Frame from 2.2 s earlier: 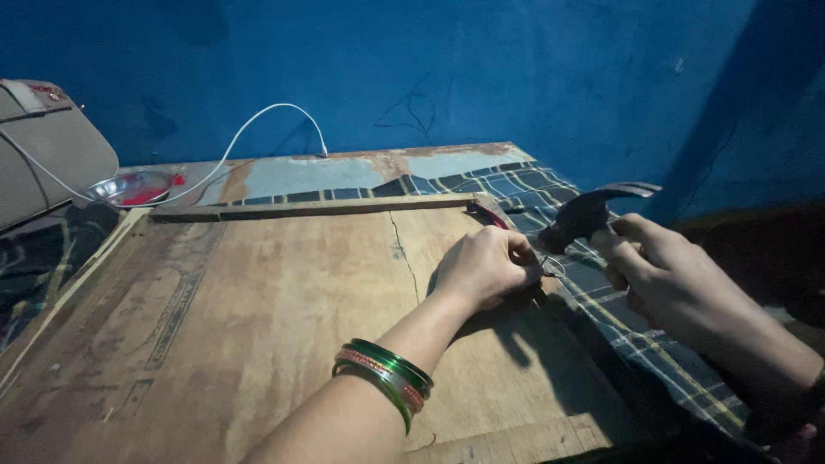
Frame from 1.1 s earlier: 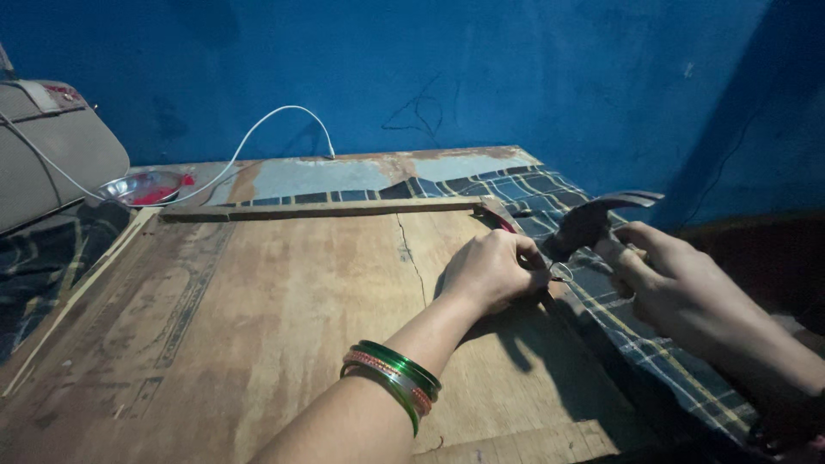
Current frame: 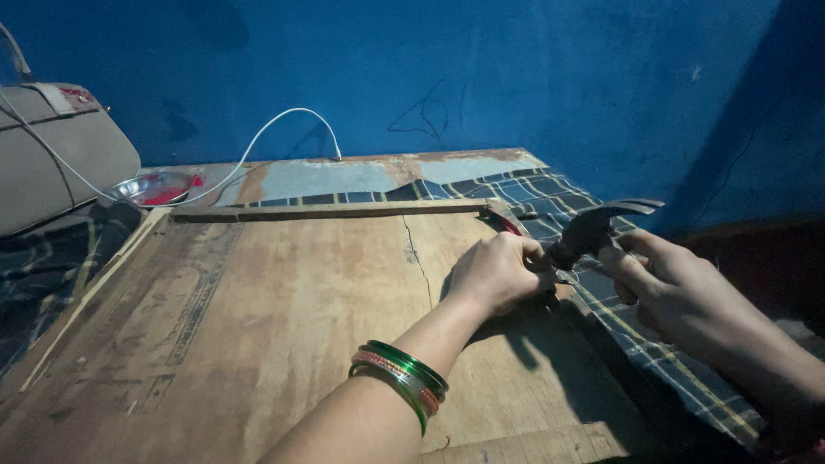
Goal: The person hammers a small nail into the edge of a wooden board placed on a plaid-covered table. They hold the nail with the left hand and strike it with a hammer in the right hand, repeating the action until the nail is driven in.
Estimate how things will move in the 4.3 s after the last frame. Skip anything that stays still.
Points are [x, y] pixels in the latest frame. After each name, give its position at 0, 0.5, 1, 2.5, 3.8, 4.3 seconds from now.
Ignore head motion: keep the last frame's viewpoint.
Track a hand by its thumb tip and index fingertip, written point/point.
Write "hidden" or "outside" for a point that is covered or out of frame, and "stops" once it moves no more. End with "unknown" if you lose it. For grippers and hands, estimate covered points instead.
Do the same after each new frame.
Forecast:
right hand: [613, 256]/[618, 274] [614, 251]/[621, 266] [615, 252]/[618, 267] [615, 245]/[618, 260] [616, 257]/[609, 263] [621, 254]/[618, 255]

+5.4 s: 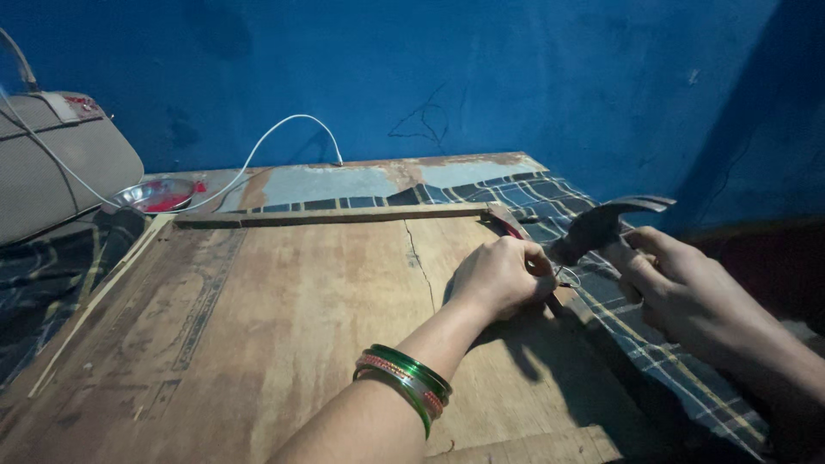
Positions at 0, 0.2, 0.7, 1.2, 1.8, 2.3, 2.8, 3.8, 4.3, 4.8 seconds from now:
right hand: [624, 254]/[624, 249] [621, 255]/[622, 268] [615, 259]/[607, 262] [621, 254]/[615, 263] [627, 256]/[625, 266] [619, 255]/[613, 258] [624, 259]/[618, 260] [619, 256]/[614, 260] [622, 252]/[621, 265] [618, 260]/[617, 272]

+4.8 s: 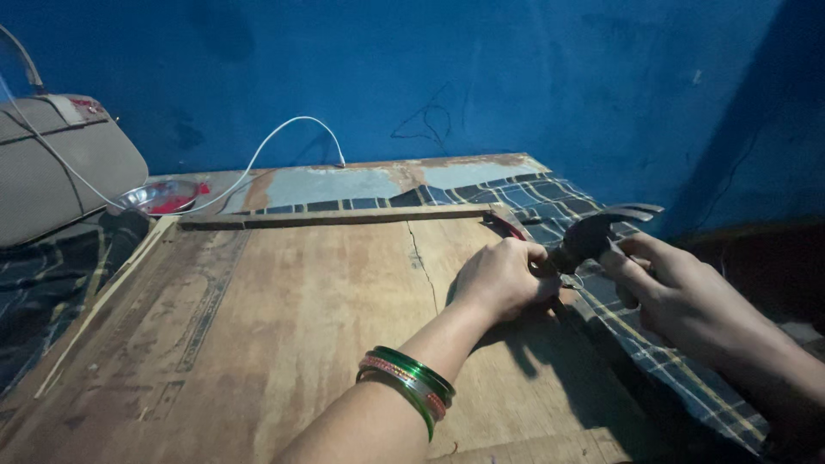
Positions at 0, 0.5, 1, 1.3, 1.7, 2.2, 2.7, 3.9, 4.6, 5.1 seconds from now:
right hand: [619, 262]/[619, 274] [624, 261]/[617, 262] [625, 260]/[615, 256] [625, 254]/[618, 261] [618, 260]/[619, 273] [627, 257]/[617, 259] [626, 256]/[617, 258] [624, 255]/[621, 260] [616, 264]/[613, 273] [624, 256]/[615, 260]

